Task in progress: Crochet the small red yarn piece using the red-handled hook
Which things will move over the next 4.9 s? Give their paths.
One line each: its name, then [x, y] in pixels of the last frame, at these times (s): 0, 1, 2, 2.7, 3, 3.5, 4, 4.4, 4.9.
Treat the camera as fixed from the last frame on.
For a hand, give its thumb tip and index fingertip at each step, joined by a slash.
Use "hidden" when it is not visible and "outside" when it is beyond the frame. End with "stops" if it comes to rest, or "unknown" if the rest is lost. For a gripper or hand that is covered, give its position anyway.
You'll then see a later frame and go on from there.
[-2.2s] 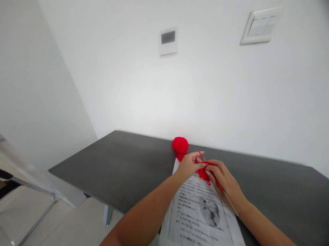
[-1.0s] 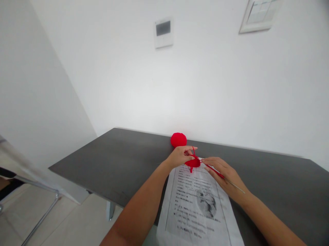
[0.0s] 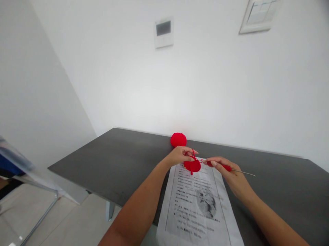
small red crochet piece: [192, 165] [193, 166] [197, 166] [199, 167] [196, 168] [193, 168] [189, 163] [186, 164] [184, 165]
red-handled crochet hook: [224, 167] [224, 164] [221, 176] [215, 177] [224, 174] [224, 175] [225, 178] [226, 177] [227, 176]
left hand: [195, 161]/[199, 155] [201, 164]/[202, 157] [204, 161]/[203, 148] [207, 164]/[207, 154] [203, 169]/[208, 160] [203, 165]/[205, 158] [199, 162]/[202, 154] [195, 163]/[199, 158] [194, 166]/[199, 162]
right hand: [211, 161]/[206, 163] [216, 158]/[210, 158] [207, 167]/[202, 163] [205, 166]/[202, 163] [208, 165]/[204, 163] [208, 167]/[202, 163] [210, 170]/[203, 164] [211, 170]/[204, 166] [211, 170]/[205, 169]

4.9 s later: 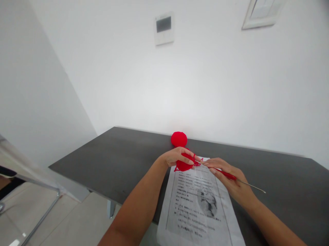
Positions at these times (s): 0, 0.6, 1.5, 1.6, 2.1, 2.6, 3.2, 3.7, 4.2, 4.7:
small red crochet piece: [185, 164] [183, 165] [182, 167] [182, 167] [183, 169] [191, 169] [195, 169] [198, 165] [198, 168] [197, 170]
red-handled crochet hook: [229, 176] [230, 176] [230, 178] [230, 178] [233, 177] [232, 169] [226, 176] [233, 169] [235, 165] [237, 168]
left hand: [194, 165]/[199, 161] [193, 168]/[198, 164] [191, 169]/[193, 167] [190, 169]/[193, 167] [190, 171]/[193, 169] [198, 168]/[197, 165] [204, 168]/[207, 161] [203, 163]/[205, 158] [203, 163]/[205, 157] [201, 165]/[205, 160]
right hand: [212, 169]/[206, 168] [212, 171]/[206, 170] [212, 174]/[206, 174] [211, 175]/[205, 176] [214, 175]/[208, 176] [215, 164]/[210, 164] [208, 169]/[204, 167] [213, 161]/[211, 162] [217, 159]/[212, 161] [217, 162]/[212, 164]

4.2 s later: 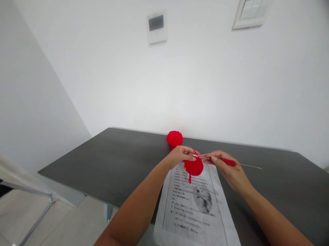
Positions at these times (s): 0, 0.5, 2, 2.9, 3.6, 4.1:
red-handled crochet hook: [228, 162] [230, 164] [217, 173] [217, 171] [220, 167] [223, 167]
left hand: [198, 161]/[200, 156] [196, 163]/[200, 158] [203, 155]/[202, 152] [198, 157]/[198, 149] [193, 159]/[196, 154] [192, 159]/[195, 158]
right hand: [211, 157]/[207, 158] [211, 160]/[206, 162] [205, 164]/[198, 160] [205, 163]/[198, 160] [206, 163]/[200, 162] [207, 163]/[201, 164]

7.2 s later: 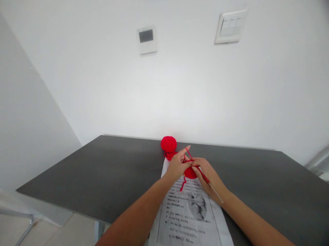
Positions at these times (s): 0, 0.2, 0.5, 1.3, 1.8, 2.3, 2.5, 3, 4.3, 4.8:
small red crochet piece: [190, 172] [190, 171] [187, 173] [182, 172] [179, 167] [176, 168] [174, 166] [173, 166] [174, 168] [175, 169]
red-handled crochet hook: [205, 178] [200, 179] [201, 183] [213, 179] [214, 182] [215, 182] [215, 181] [216, 181] [219, 176] [217, 178]
left hand: [197, 163]/[190, 146] [196, 162]/[191, 148] [193, 166]/[194, 152] [188, 168]/[193, 153] [187, 164]/[192, 150] [184, 165]/[191, 154] [183, 166]/[190, 155] [181, 166]/[190, 157] [182, 167]/[187, 163] [184, 168]/[188, 163]
right hand: [194, 168]/[190, 167] [193, 170]/[189, 165] [191, 172]/[188, 169] [197, 171]/[192, 168] [199, 173]/[192, 168] [199, 173]/[192, 169] [198, 174]/[193, 171] [199, 175]/[193, 172] [200, 171]/[196, 170] [199, 171]/[195, 170]

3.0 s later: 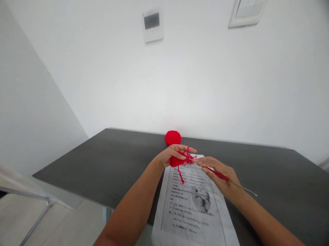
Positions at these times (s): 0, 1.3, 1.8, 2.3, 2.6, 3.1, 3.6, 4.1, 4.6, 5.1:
small red crochet piece: [177, 160] [178, 161] [179, 163] [187, 166] [188, 167] [190, 165] [191, 166] [190, 166] [191, 166] [193, 167]
red-handled crochet hook: [222, 176] [225, 171] [223, 172] [222, 177] [221, 175] [222, 167] [227, 164] [227, 165] [223, 169] [217, 171]
left hand: [185, 160]/[195, 152] [186, 160]/[191, 157] [188, 161]/[192, 157] [194, 163]/[195, 155] [195, 165]/[200, 152] [197, 164]/[198, 147] [196, 159]/[197, 151] stops
right hand: [204, 169]/[198, 166] [205, 165]/[201, 164] [204, 165]/[200, 164] [205, 167]/[200, 165] [203, 166]/[198, 164] [204, 161]/[201, 160] [208, 158]/[207, 161] [208, 160]/[208, 164] [205, 161]/[202, 164] [202, 164]/[199, 165]

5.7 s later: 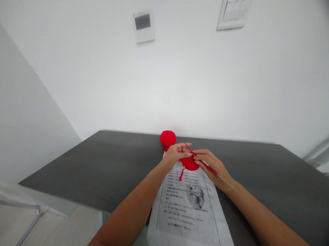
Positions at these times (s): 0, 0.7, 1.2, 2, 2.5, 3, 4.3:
small red crochet piece: [190, 163] [191, 162] [189, 161] [183, 159] [184, 163] [186, 169] [184, 167]
red-handled crochet hook: [210, 169] [205, 171] [207, 168] [208, 165] [213, 161] [212, 167] [213, 167]
left hand: [193, 155]/[192, 145] [195, 154]/[191, 144] [190, 155]/[189, 143] [184, 155]/[187, 146] [186, 158]/[188, 151] [189, 164]/[193, 154] [193, 163]/[196, 147]

